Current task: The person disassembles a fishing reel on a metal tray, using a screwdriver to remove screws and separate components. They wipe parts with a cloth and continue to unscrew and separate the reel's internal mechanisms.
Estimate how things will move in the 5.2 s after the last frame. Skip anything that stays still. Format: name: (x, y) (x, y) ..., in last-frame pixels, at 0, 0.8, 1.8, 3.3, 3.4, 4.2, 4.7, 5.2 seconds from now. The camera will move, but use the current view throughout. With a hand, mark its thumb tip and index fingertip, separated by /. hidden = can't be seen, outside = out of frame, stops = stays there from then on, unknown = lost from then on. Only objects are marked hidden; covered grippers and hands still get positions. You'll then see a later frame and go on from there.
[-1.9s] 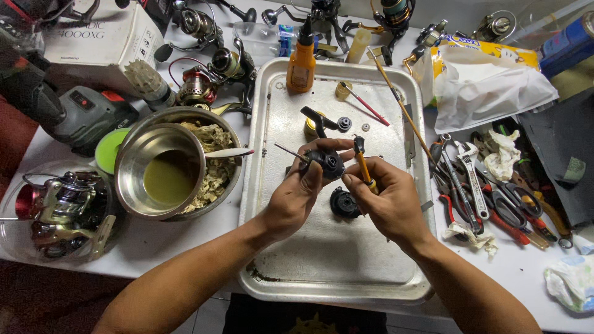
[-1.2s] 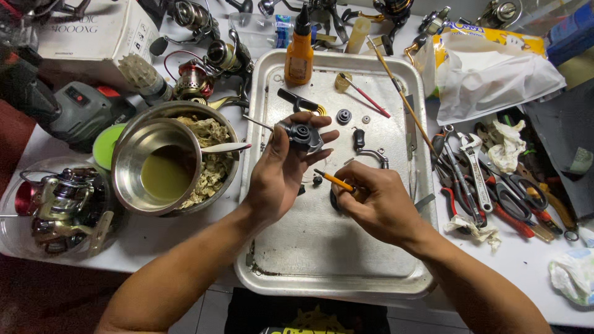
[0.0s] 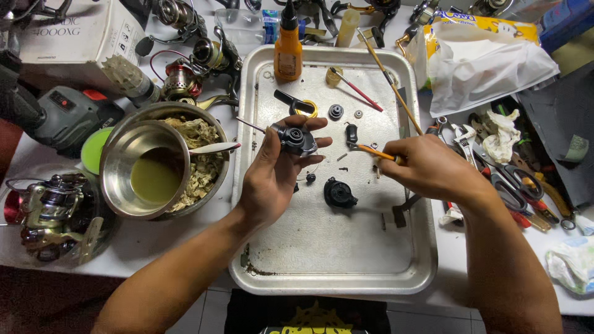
black fishing reel body: (294, 139) (318, 157) (322, 170) (298, 146) (297, 145) (290, 146) (289, 147) (267, 137)
orange screwdriver with wooden handle: (392, 159) (359, 176) (367, 162) (366, 193) (373, 192) (395, 177) (395, 172) (377, 171)
small chrome reel cover: (309, 145) hidden hidden (337, 218) (339, 214) (387, 192) stops
left hand: (267, 130)/(304, 120) (301, 166)/(325, 133) (316, 188)/(339, 148) (265, 135)/(309, 123) (263, 133)/(309, 124) (260, 128)/(303, 138) (259, 126)/(301, 137) (232, 117)/(281, 125)
right hand: (381, 164)/(387, 173) (331, 174)/(332, 146) (344, 173)/(334, 167) (341, 212)/(327, 219) (348, 209)/(339, 214) (399, 190)/(397, 193) (394, 188)/(403, 185) (382, 185)/(382, 181)

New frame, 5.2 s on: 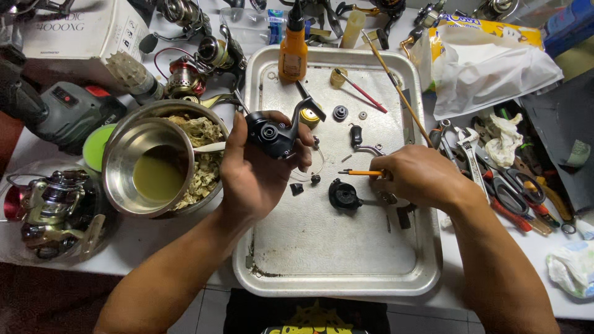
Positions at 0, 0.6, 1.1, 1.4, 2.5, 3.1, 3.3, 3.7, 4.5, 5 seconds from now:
black fishing reel body: (274, 137) (276, 139) (281, 144) (282, 144) (284, 147) (293, 149) (291, 154) (298, 140) (291, 136) (288, 143)
orange screwdriver with wooden handle: (381, 173) (430, 129) (437, 196) (432, 219) (409, 123) (406, 120) (393, 137) (372, 156) (363, 162) (355, 157)
small chrome reel cover: (388, 199) (388, 199) (388, 199) (388, 199) (395, 140) (386, 127) stops
left hand: (239, 117)/(288, 126) (243, 120)/(287, 126) (249, 124)/(295, 132) (248, 124)/(295, 132) (254, 128)/(296, 135) (264, 126)/(313, 122) (272, 136)/(313, 120) (286, 149)/(318, 121) (299, 154)/(295, 114) (299, 158)/(300, 95)
right hand: (385, 187)/(385, 183) (422, 141)/(427, 139) (423, 210)/(433, 202) (426, 231)/(434, 229) (397, 136)/(406, 128) (406, 138)/(392, 118) (398, 160)/(377, 118) (382, 177)/(364, 149) (372, 180)/(355, 154) (372, 174)/(351, 150)

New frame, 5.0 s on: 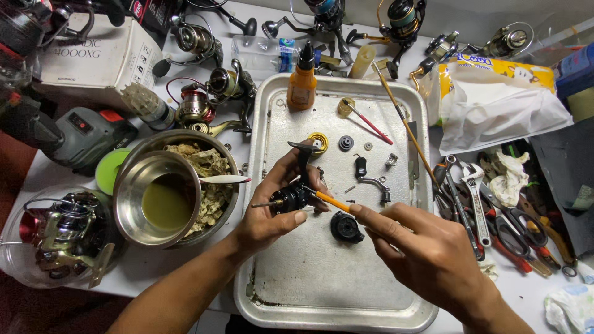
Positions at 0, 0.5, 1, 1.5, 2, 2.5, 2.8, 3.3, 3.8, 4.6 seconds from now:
black fishing reel body: (292, 197) (289, 211) (289, 226) (290, 229) (292, 216) (288, 206) stops
orange screwdriver with wooden handle: (357, 213) (355, 224) (363, 233) (362, 236) (353, 230) (353, 234) (353, 221) (353, 219) (355, 225) (358, 224)
left hand: (302, 214)/(306, 148) (315, 219)/(294, 142) (311, 235)/(295, 155) (311, 234)/(306, 169) (307, 226)/(306, 158) (308, 211)/(300, 148) (306, 212)/(297, 146) (304, 211)/(291, 142) (304, 216)/(292, 139) (300, 200)/(278, 130)
right hand: (373, 229)/(353, 209) (370, 241)/(351, 224) (373, 250)/(351, 229) (363, 245)/(342, 228) (358, 232)/(339, 220) (371, 260)/(368, 219) (394, 222)/(377, 203) (389, 230)/(389, 203) (384, 238)/(398, 202) (405, 235)/(392, 201)

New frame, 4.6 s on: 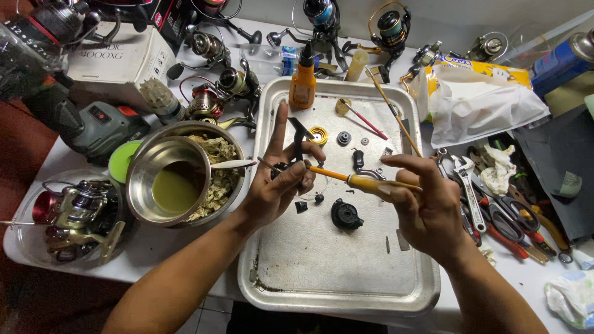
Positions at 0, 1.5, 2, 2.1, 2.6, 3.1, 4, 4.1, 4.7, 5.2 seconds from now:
orange screwdriver with wooden handle: (356, 182) (353, 199) (352, 202) (351, 205) (347, 203) (342, 198) stops
left hand: (304, 165)/(283, 106) (248, 167)/(301, 113) (252, 162)/(304, 117) (254, 159)/(311, 123) (277, 171)/(315, 165) (284, 159)/(298, 177) (276, 151)/(302, 178) (274, 150)/(300, 177) (276, 149)/(301, 177) (270, 145)/(297, 176)
right hand: (399, 186)/(387, 160) (385, 204)/(378, 196) (379, 210)/(375, 199) (374, 210)/(373, 201) (367, 214)/(360, 202) (353, 214)/(340, 191) (384, 214)/(372, 184) (373, 212)/(377, 183) (377, 211)/(373, 183) (366, 210)/(370, 193)

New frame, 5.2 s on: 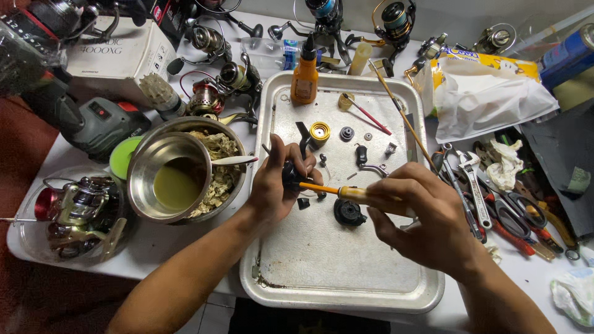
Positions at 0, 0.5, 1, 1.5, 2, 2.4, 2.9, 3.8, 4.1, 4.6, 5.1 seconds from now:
orange screwdriver with wooden handle: (347, 193) (358, 194) (358, 189) (351, 192) (346, 191) (354, 197) (353, 192) (355, 193) (358, 191) (360, 193) (363, 192)
left hand: (271, 140)/(299, 172) (258, 133)/(290, 171) (261, 137)/(292, 172) (283, 148)/(293, 169) (291, 149)/(291, 169) (292, 151)/(300, 175) (287, 146)/(298, 171) (285, 143)/(312, 154) (282, 146)/(310, 137) (297, 151)/(312, 143) (307, 173)/(313, 141)
right hand: (369, 207)/(374, 189) (379, 200)/(383, 190) (378, 195)/(383, 182) (365, 213)/(366, 188) (359, 206)/(347, 191) (376, 208)/(365, 187) (382, 204)/(380, 176) (384, 198)/(379, 176) (383, 201)/(387, 168) (392, 195)/(383, 171) (393, 193)/(392, 163)

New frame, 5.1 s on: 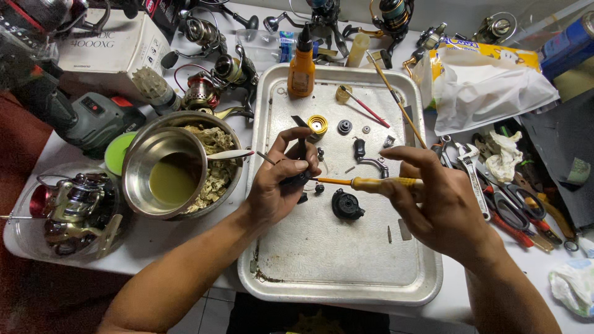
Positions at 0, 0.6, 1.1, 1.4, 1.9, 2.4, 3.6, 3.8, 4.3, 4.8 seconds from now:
orange screwdriver with wooden handle: (360, 185) (361, 186) (362, 186) (359, 187) (362, 188) (371, 179) (364, 172) (362, 175) stops
left hand: (303, 166)/(309, 133) (300, 169)/(307, 134) (299, 167)/(307, 133) (298, 167)/(306, 132) (299, 166)/(307, 133) (296, 162)/(306, 132) (293, 178)/(317, 139) (300, 178)/(312, 137) (303, 183)/(313, 139) (301, 184)/(313, 139)
right hand: (391, 186)/(389, 155) (390, 191)/(388, 160) (384, 196)/(386, 164) (382, 201)/(385, 168) (376, 212)/(385, 167) (401, 189)/(398, 175) (388, 185)/(390, 167) (389, 191)/(395, 166) (400, 189)/(391, 163) (390, 197)/(400, 157)

